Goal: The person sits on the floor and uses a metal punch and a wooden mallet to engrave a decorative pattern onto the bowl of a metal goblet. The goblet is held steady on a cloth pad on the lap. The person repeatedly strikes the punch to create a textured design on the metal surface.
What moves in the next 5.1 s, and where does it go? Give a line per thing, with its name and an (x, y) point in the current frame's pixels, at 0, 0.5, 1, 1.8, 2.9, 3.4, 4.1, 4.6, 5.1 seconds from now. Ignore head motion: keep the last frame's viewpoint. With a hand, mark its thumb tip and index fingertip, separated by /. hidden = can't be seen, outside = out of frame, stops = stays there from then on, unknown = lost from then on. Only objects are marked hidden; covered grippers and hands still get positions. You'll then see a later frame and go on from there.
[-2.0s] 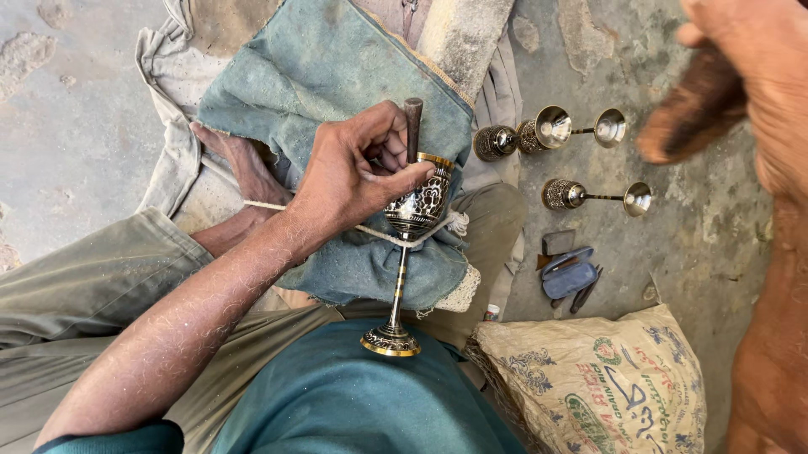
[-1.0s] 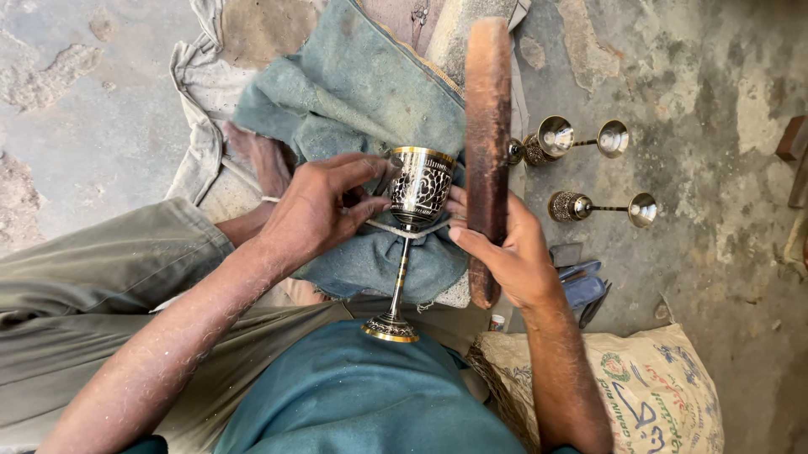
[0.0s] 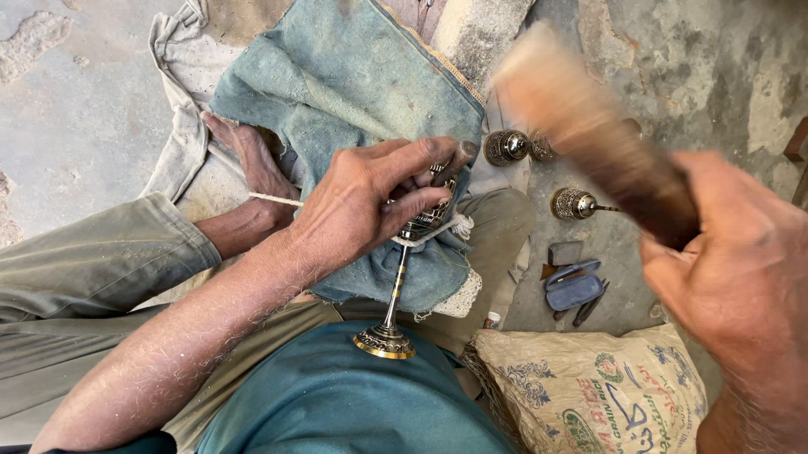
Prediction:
wooden mallet stick: (600, 141) (734, 143) (695, 118) (671, 299) (522, 211) (526, 209) (551, 207) (534, 206) (521, 216)
metal punch: (452, 165) (454, 165) (455, 171) (205, 222) (491, 189) (485, 189) (483, 188) (491, 192) (490, 196)
left hand: (443, 200)/(454, 148) (446, 198)/(457, 146) (449, 202)/(458, 153) (216, 239)/(217, 204) (475, 212)/(503, 170) (465, 212)/(495, 172) (457, 212)/(489, 174) (472, 213)/(510, 174) (470, 214)/(505, 178)
right hand: (648, 217)/(661, 173) (639, 202)/(676, 160) (642, 211)/(668, 167) (518, 284)/(568, 276) (515, 258)/(532, 238) (533, 268)/(544, 234) (533, 258)/(550, 227) (526, 262)/(541, 230) (528, 253)/(542, 232)

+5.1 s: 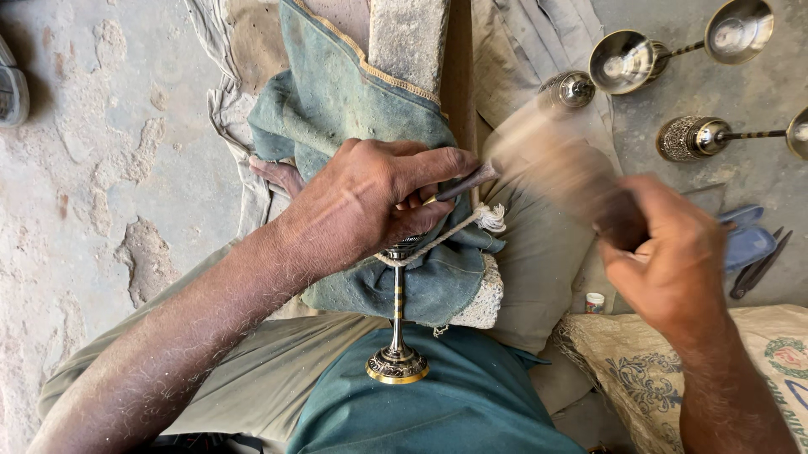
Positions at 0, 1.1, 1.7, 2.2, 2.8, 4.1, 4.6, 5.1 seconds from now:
wooden mallet stick: (574, 177) (556, 214) (676, 129) (605, 125) (583, 150) (585, 171) (592, 171) (703, 128)
metal punch: (462, 184) (467, 200) (441, 162) (440, 161) (444, 163) (451, 180) (449, 170) (444, 155)
left hand: (445, 211)/(474, 157) (442, 222)/(478, 187) (442, 202)/(431, 165) (437, 203)/(439, 152) (441, 199)/(452, 140) (444, 208)/(453, 166) (453, 192)/(467, 158) (441, 198)/(435, 158)
right hand: (597, 222)/(611, 191) (573, 257)/(583, 237) (613, 227)/(657, 152) (625, 219)/(648, 142) (612, 226)/(635, 163) (611, 238)/(641, 188) (613, 252)/(637, 194) (649, 211)/(696, 155)

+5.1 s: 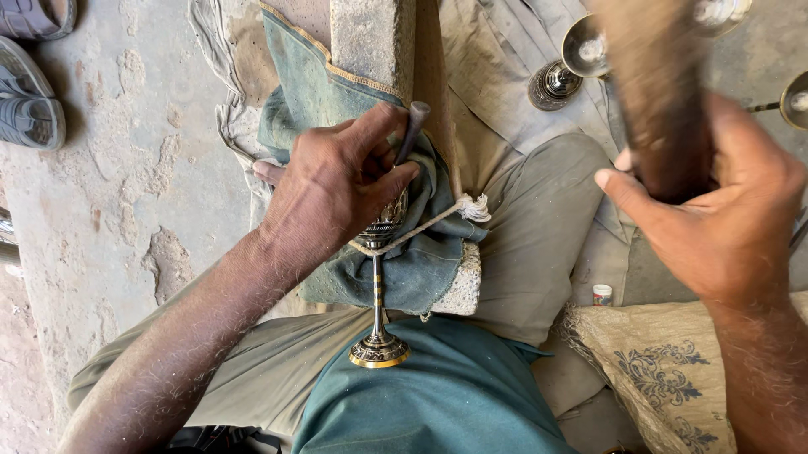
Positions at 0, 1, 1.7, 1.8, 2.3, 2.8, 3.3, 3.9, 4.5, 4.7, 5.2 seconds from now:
wooden mallet stick: (656, 88) (609, 215) (621, 260) (702, 333) (591, 256) (718, 279) (603, 265) (732, 290) (629, 257) (631, 256) (753, 280)
metal punch: (409, 136) (368, 174) (439, 216) (429, 224) (420, 223) (448, 215) (448, 224) (441, 224) (434, 222) (433, 222) (429, 226)
left hand: (411, 179)/(399, 139) (378, 201)/(380, 164) (419, 235)/(467, 198) (418, 237)/(463, 203) (409, 239)/(444, 207) (422, 241)/(464, 203) (424, 247)/(465, 212) (420, 247)/(461, 210) (414, 248)/(457, 207) (414, 249)/(447, 210) (411, 251)/(447, 212)
right hand: (615, 178)/(651, 116) (582, 250)/(592, 216) (558, 305)/(585, 282) (569, 287)/(607, 286) (577, 302)/(593, 287) (560, 333)/(590, 297) (573, 313)/(604, 294) (589, 302)/(603, 303) (603, 308)/(623, 296) (603, 308)/(625, 292) (607, 289)/(636, 286)

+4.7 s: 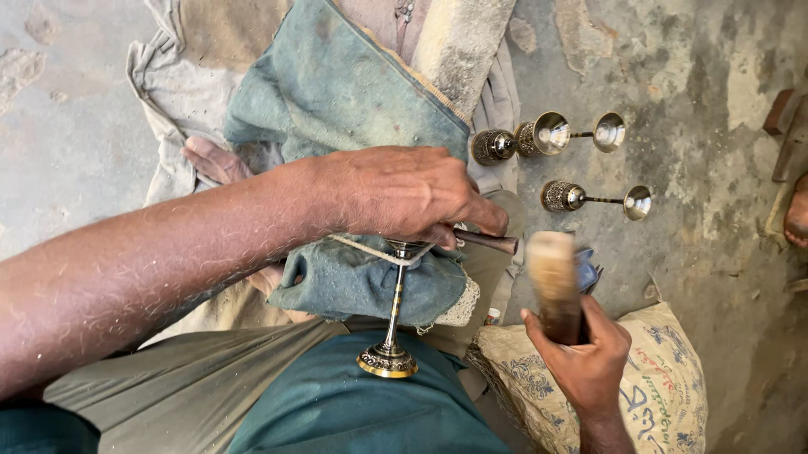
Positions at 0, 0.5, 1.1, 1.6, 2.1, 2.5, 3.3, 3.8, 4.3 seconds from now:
wooden mallet stick: (555, 288) (651, 310) (628, 270) (652, 257) (642, 240) (578, 241) (602, 228) (697, 270) (579, 222)
metal punch: (481, 238) (481, 241) (487, 223) (489, 220) (486, 214) (480, 215) (480, 208) (480, 192) (483, 200)
left hand: (453, 257)/(497, 231) (454, 259)/(503, 233) (462, 242)/(519, 206) (463, 246)/(520, 207) (463, 240)/(511, 197) (461, 244)/(515, 193) (456, 232)/(505, 188) (462, 220)/(493, 175) (456, 228)/(513, 176)
right hand: (529, 322)/(549, 312) (560, 308)/(576, 308) (541, 299)/(569, 280) (569, 291)/(590, 271) (579, 286)/(598, 263) (572, 293)/(571, 271) (604, 272)/(620, 243) (605, 278)/(639, 264) (583, 272)/(591, 248)

